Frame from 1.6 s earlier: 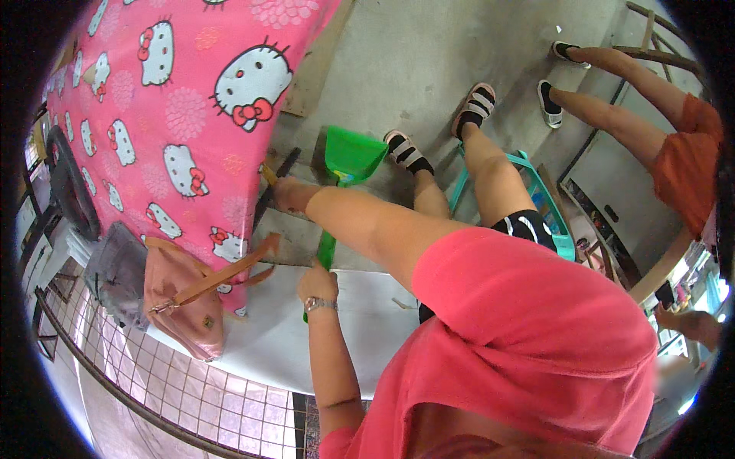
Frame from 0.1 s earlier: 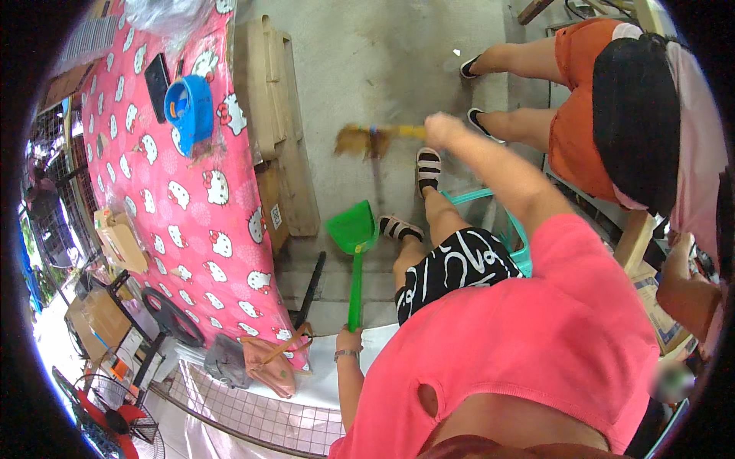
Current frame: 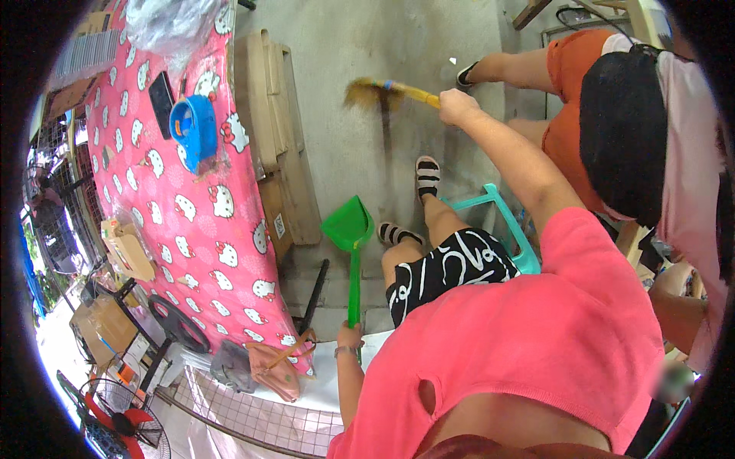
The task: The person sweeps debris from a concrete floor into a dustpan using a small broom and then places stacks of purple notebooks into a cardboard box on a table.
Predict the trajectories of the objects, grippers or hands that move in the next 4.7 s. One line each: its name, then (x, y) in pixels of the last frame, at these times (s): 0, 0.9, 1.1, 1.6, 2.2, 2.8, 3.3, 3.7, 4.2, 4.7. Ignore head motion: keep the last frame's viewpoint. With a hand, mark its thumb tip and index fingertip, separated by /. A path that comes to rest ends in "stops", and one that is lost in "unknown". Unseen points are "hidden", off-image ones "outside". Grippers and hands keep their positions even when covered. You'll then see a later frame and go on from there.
small yellow-handled broom: (396, 90) (383, 6) (324, 53) outside (441, 16) outside (554, 43) (533, 42) (549, 16) outside
green long-handled dustpan: (351, 239) (337, 154) (333, 138) (337, 51) outside outside outside outside outside outside
left hand: (359, 324)/(353, 323) (324, 239)/(315, 252) (320, 225)/(313, 237) (306, 116)/(295, 134) outside outside outside outside outside outside
right hand: (445, 116)/(445, 113) (411, 53)/(414, 53) (382, 87)/(383, 84) outside (437, 54)/(440, 60) (418, 10)/(418, 16) (535, 37)/(534, 40) (505, 33)/(503, 41) (550, 39)/(553, 46) (498, 6)/(503, 12)

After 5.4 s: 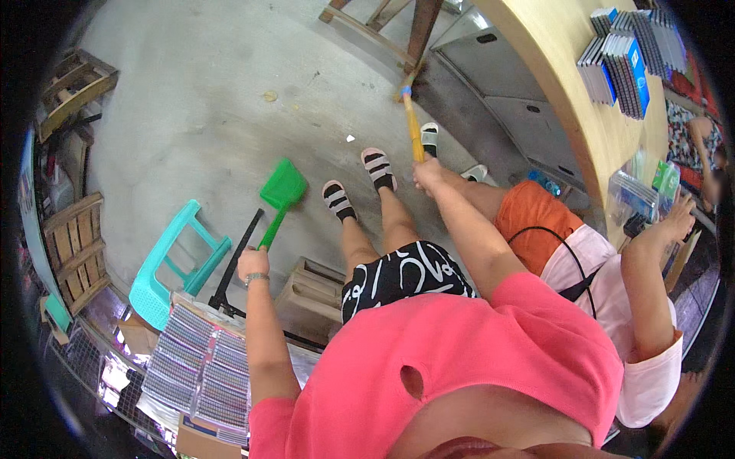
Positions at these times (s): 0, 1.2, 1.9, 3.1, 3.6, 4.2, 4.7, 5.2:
small yellow-handled broom: (411, 115) (380, 78) (394, 66) (398, 155) (334, 140) (279, 156) (316, 214) (296, 149)
green long-handled dustpan: (283, 197) (270, 195) (275, 183) (262, 217) (258, 219) (262, 215) (222, 215) (182, 207)
left hand: (262, 247)/(253, 250) (262, 253)/(252, 252) (259, 256)/(251, 253) (272, 258)/(268, 261) (270, 255)/(266, 258) (286, 264)/(281, 262) (259, 278)/(251, 278) (228, 290)/(222, 294)
right hand: (421, 164)/(422, 163) (373, 130)/(389, 115) (373, 118)/(390, 106) (417, 205)/(418, 206) (395, 220)/(395, 202) (310, 177)/(311, 183) (360, 201)/(367, 201) (364, 124)/(365, 123)

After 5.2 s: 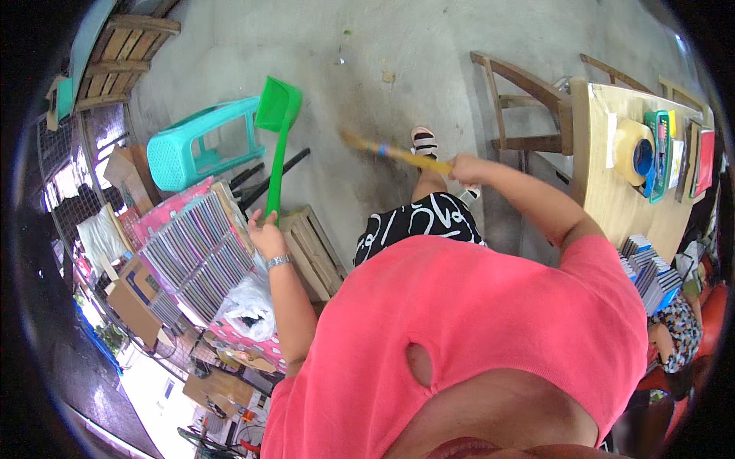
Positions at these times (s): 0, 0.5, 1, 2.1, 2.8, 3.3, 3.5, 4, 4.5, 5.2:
small yellow-handled broom: (394, 153) (379, 101) (298, 116) (225, 80) (219, 43) outside outside outside (325, 8) (319, 61)
green long-handled dustpan: (280, 122) (238, 88) (231, 61) (174, 42) (154, 72) (190, 26) (205, 0) outside outside outside
left hand: (273, 212)/(263, 210) (235, 180)/(223, 178) (212, 125)/(203, 123) (150, 115)/(147, 118) (146, 133)/(145, 135) (152, 80)/(149, 81) (154, 49)/(152, 48) outside outside outside
right hand: (450, 179)/(450, 176) (416, 141)/(422, 141) (320, 141)/(323, 147) (238, 100)/(242, 101) (235, 59)/(235, 60) outside outside outside (279, 31)/(281, 32) (284, 97)/(290, 97)

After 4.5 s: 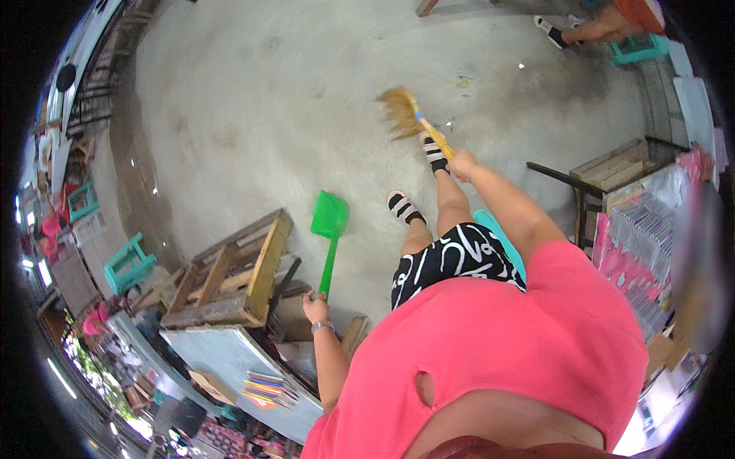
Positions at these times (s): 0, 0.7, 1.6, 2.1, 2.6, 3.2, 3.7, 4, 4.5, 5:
small yellow-handled broom: (420, 120) (485, 120) (531, 87) (536, 53) (538, 76) (526, 117) (470, 130) (524, 123) (457, 134) (460, 169)
green long-handled dustpan: (331, 227) (361, 183) (429, 100) (442, 81) (435, 82) (431, 85) (433, 88) (429, 90) (423, 90) (415, 93)
small scraps of debris: (463, 83) (463, 83) (463, 83) (463, 83) (463, 83) (463, 83) (438, 89) (416, 101) (397, 110) (383, 112)
left hand: (322, 294)/(313, 290) (338, 249)/(327, 244) (379, 138)/(378, 122) (398, 88)/(398, 76) (395, 86)/(395, 74) (392, 92)/(393, 80) (395, 90)/(396, 78) (377, 94)/(379, 81) (384, 92)/(389, 78) (362, 99)/(376, 83)
right hand: (445, 166)/(445, 165) (520, 153)/(518, 150) (572, 120)/(567, 115) (548, 89)/(547, 89) (573, 132)/(567, 122) (542, 193)/(544, 174) (487, 195)/(488, 178) (531, 196)/(535, 180) (486, 213)/(489, 195) (435, 206)/(435, 208)

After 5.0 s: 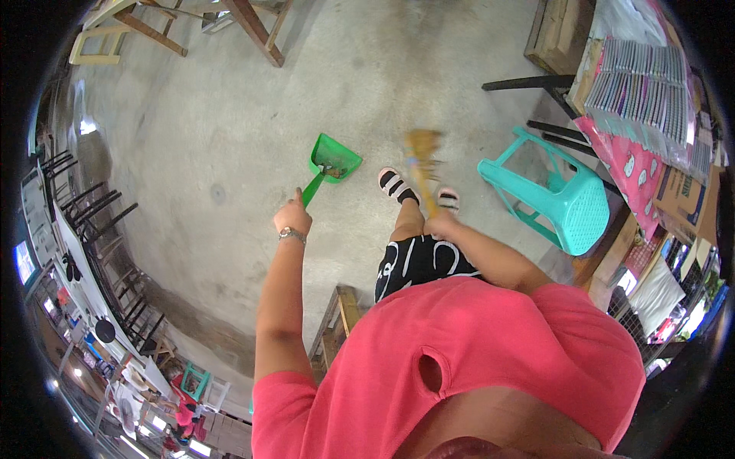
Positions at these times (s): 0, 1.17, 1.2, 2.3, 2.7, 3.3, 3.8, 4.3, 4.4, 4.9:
small yellow-handled broom: (424, 174) (338, 61) (337, 49) (301, 162) (362, 175) (362, 209) (479, 233) (484, 169) (511, 157) (399, 178)
green long-handled dustpan: (330, 164) (319, 169) (320, 168) (271, 235) (265, 237) (313, 193) (336, 184) (334, 184) (340, 181) (334, 184)
small scraps of debris: (333, 172) (341, 179) (342, 179) (303, 213) (296, 215) (331, 180) (328, 175) (321, 178) stops
left hand: (300, 214)/(297, 189) (310, 226)/(298, 215) (311, 224)/(299, 214) (260, 284)/(248, 274) (249, 280)/(240, 267) (285, 229)/(289, 207) (301, 225)/(306, 203) (295, 227)/(298, 203) (298, 225)/(300, 202) (295, 230)/(293, 206)
right hand: (428, 225)/(430, 225) (411, 70)/(409, 67) (406, 64)/(404, 61) (341, 192)/(346, 187) (430, 237)/(430, 220) (420, 262)/(422, 247) (465, 272)/(468, 272) (488, 239)/(495, 227) (495, 210)/(498, 208) (470, 220)/(464, 201)

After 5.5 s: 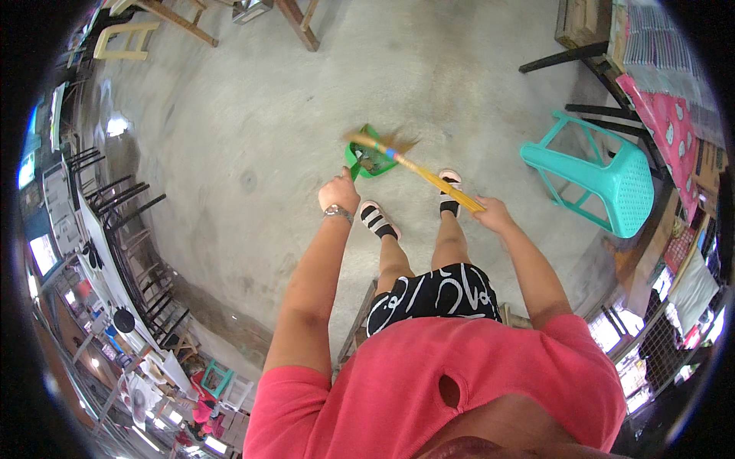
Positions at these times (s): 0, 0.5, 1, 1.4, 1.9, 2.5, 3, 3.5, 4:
small yellow-handled broom: (408, 164) (476, 116) (353, 132) (377, 47) (256, 22) (224, 56) (234, 73) (277, 37) (287, 79)
green long-handled dustpan: (366, 157) (313, 182) (279, 196) (244, 163) (215, 126) (212, 119) (211, 120) (208, 127) (206, 145)
small scraps of debris: (367, 163) (317, 185) (281, 200) (246, 165) (218, 126) (213, 120) (213, 121) (209, 129) (206, 148)
left hand: (346, 189)/(344, 170) (273, 239)/(266, 216) (252, 238)/(245, 222) (223, 212)/(214, 198) (193, 163)/(190, 152) (193, 153)/(191, 146) (192, 147)/(190, 140) (186, 170)/(188, 155) (190, 180)/(192, 164)
right hand: (477, 212)/(478, 198) (474, 161)/(474, 167) (423, 186)/(428, 169) (395, 89)/(402, 91) (292, 32)/(298, 27) (261, 13)/(258, 12) (263, 39)/(266, 38) (292, 70)/(299, 73) (303, 136)/(313, 133)

